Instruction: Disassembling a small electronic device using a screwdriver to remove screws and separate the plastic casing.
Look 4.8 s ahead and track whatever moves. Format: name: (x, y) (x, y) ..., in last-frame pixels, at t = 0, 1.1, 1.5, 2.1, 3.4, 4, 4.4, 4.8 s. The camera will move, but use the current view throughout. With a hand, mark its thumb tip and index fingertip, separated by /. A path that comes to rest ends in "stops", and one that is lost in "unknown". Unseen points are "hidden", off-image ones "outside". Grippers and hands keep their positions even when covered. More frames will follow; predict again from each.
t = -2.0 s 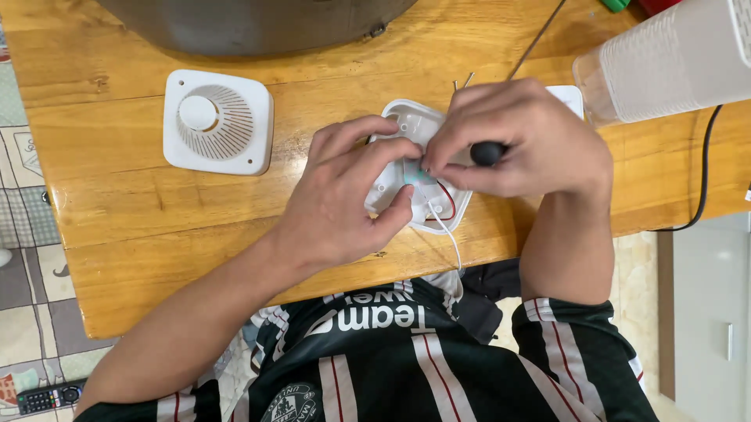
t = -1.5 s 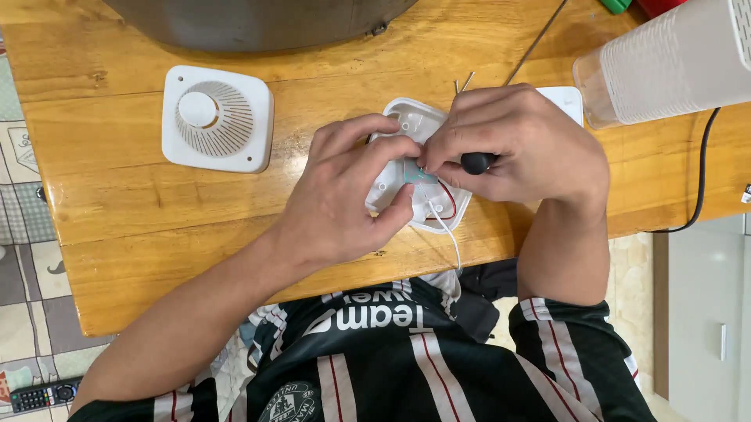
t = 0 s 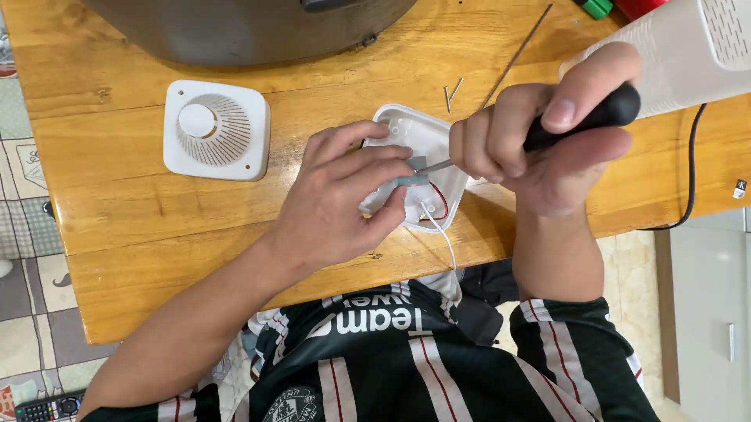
black-handled screwdriver: (542, 132) (514, 139) (487, 135) (462, 155) (479, 167) (459, 153) (464, 188) (464, 166)
left hand: (408, 186)/(409, 179) (409, 188)/(410, 168) stops
right hand: (623, 145)/(555, 123) (569, 144)/(531, 95) (451, 161)/(569, 105) (473, 168)/(486, 150) (473, 202)/(498, 161) (461, 221)/(475, 160) (463, 227)/(478, 174) (471, 214)/(486, 165)

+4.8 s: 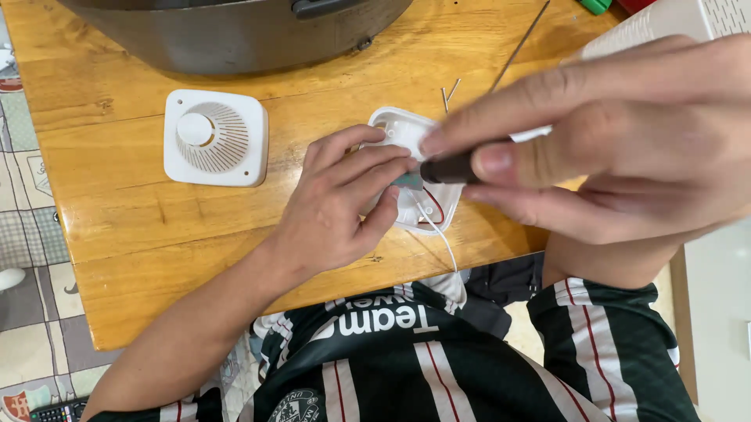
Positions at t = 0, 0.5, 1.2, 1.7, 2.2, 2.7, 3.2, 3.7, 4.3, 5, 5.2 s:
black-handled screwdriver: (458, 168) (459, 166) (437, 162) (488, 200) (472, 159) (504, 140) (437, 169) (464, 168) (469, 150) (477, 148) (462, 157)
right hand: (467, 215)/(479, 167) (473, 199)/(484, 156) (476, 236)/(442, 172) (480, 213)/(452, 212) (489, 175)/(447, 156) (410, 228)/(443, 160) (446, 188)/(440, 166) (477, 195)/(438, 148) (462, 183)/(451, 126) (488, 181)/(449, 108) (485, 184)/(441, 200)

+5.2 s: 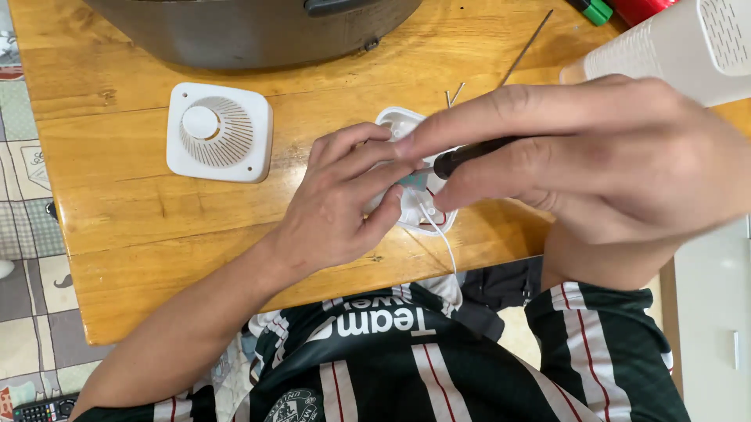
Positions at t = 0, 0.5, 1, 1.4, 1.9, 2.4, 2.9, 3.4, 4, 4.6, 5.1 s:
black-handled screwdriver: (472, 154) (477, 147) (475, 149) (460, 169) (473, 174) (466, 178) (491, 173) (462, 156) (465, 154) (474, 161) (471, 169)
right hand: (493, 180)/(449, 196) (430, 207)/(483, 130) (421, 191)/(442, 144) (464, 194)/(431, 152) (465, 214)/(449, 161) (465, 196)/(429, 166) (493, 178)/(438, 197) (470, 166)/(451, 170) (451, 192)/(473, 127) (438, 233)/(495, 145) (503, 183)/(455, 145)

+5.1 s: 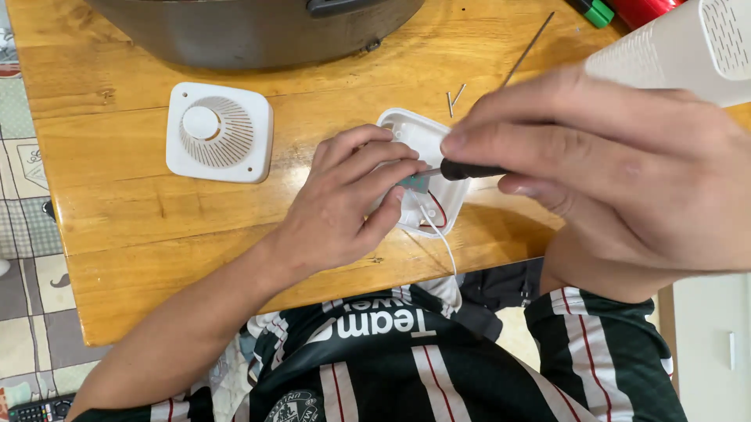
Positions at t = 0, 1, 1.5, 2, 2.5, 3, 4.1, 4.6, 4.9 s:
black-handled screwdriver: (475, 170) (471, 147) (468, 157) (475, 160) (441, 162) (434, 153) (542, 156) (582, 182) (551, 176)
left hand: (399, 187)/(421, 168) (401, 186)/(420, 165) (403, 187)/(421, 163) (402, 179)/(413, 158) (397, 172)/(408, 158) (398, 172)/(411, 156) (400, 184)/(425, 170) stops
right hand: (507, 185)/(459, 145) (487, 187)/(475, 148) (517, 174)/(512, 157) (452, 199)/(482, 165) (431, 186)/(434, 160) (429, 182)/(430, 154) (531, 191)/(504, 159) (564, 233)/(531, 184) (542, 233)/(515, 184)

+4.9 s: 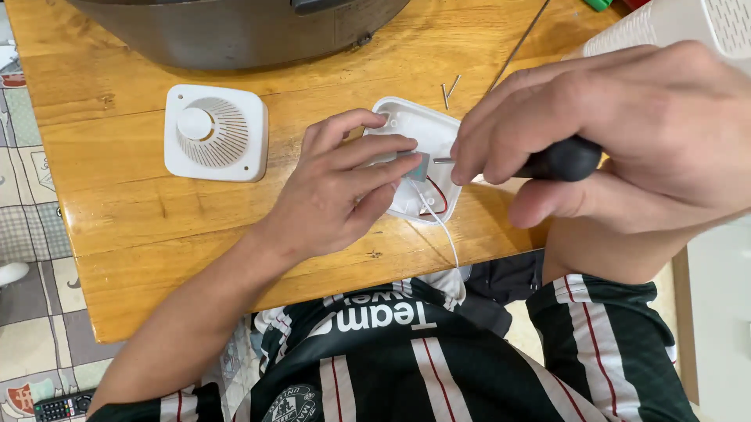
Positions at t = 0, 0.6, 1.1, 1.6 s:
black-handled screwdriver: (528, 162) (514, 172) (505, 176) (479, 172)
right hand: (520, 219)/(494, 172) (509, 226)/(477, 180) (486, 228)/(466, 188) (463, 221)/(442, 187)

